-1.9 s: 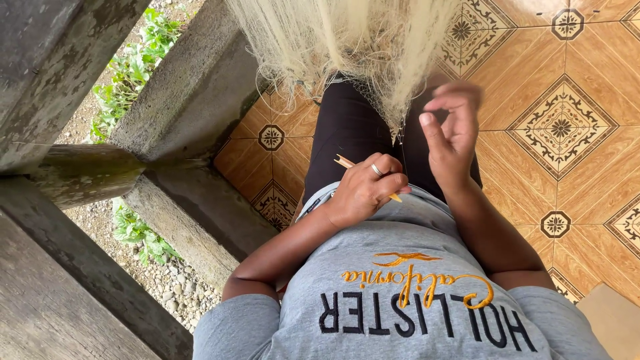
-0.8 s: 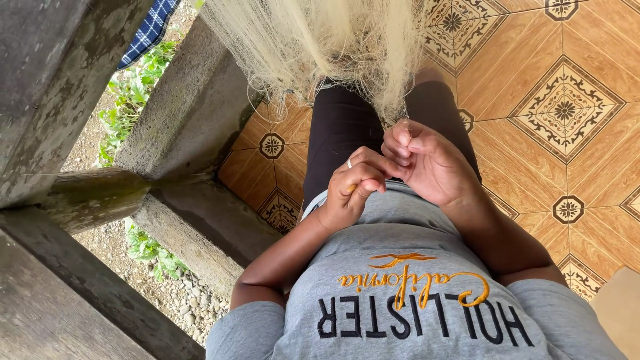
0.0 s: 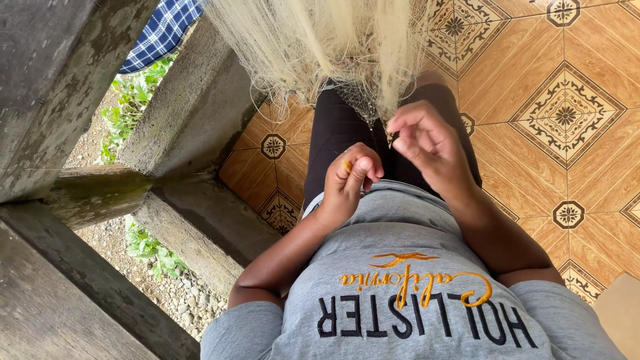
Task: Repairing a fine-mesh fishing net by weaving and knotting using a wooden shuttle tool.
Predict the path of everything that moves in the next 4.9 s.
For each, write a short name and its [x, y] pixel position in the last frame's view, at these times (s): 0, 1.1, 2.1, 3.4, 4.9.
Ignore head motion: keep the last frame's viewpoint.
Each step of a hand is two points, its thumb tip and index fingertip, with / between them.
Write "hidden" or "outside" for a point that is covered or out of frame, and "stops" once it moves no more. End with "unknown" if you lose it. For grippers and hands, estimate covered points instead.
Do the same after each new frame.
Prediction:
wooden netting shuttle: [346, 171] [324, 129] [318, 127] [315, 96] [334, 148]
cream fine-mesh fishing net: [328, 45] [332, 50] [335, 56] [341, 64] [346, 56]
left hand: [366, 157]/[374, 177] [336, 117]/[356, 116] [333, 113]/[337, 117] [329, 83]/[333, 86] [360, 142]/[346, 117]
right hand: [396, 140]/[392, 128] [458, 110]/[458, 107] [421, 105]/[423, 102] [392, 102]/[386, 112] [407, 99]/[406, 98]

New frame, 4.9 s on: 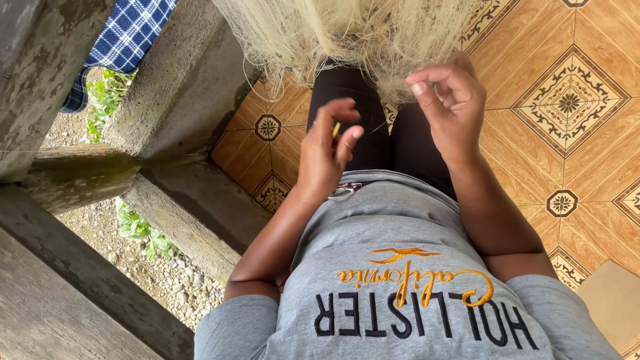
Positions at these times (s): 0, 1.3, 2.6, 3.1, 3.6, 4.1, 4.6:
wooden netting shuttle: [334, 135] [346, 161] [351, 128] [362, 117] [371, 119] [382, 121] [402, 172]
cream fine-mesh fishing net: [350, 35] [352, 41] [347, 30] [349, 20] [344, 16] [345, 17] [344, 31]
left hand: [362, 129]/[348, 102] [377, 147]/[357, 167] [359, 131]/[366, 123] [377, 114]/[381, 95] [387, 120]/[383, 111] [411, 129]/[417, 106] [406, 198]/[416, 193]
right hand: [414, 84]/[413, 82] [417, 94]/[418, 92] [407, 104]/[410, 100] [410, 107]/[410, 103] [405, 113]/[406, 108] [395, 124]/[402, 114] [409, 105]/[410, 104]

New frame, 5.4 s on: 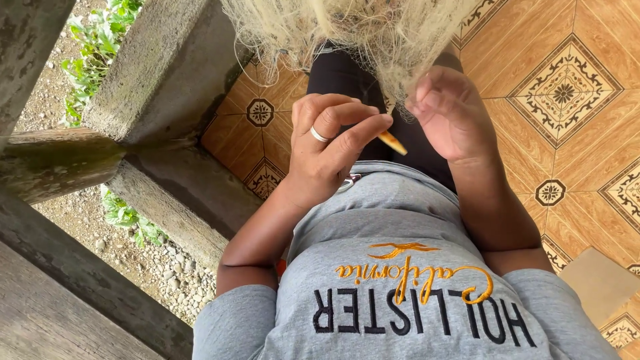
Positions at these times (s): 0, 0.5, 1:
wooden netting shuttle: [378, 132] [341, 117] [336, 122]
left hand: [379, 133]/[397, 117] [364, 123]/[379, 96] [360, 128]/[373, 100]
right hand: [425, 100]/[423, 96] [412, 106]/[412, 96] [416, 98]/[418, 93]

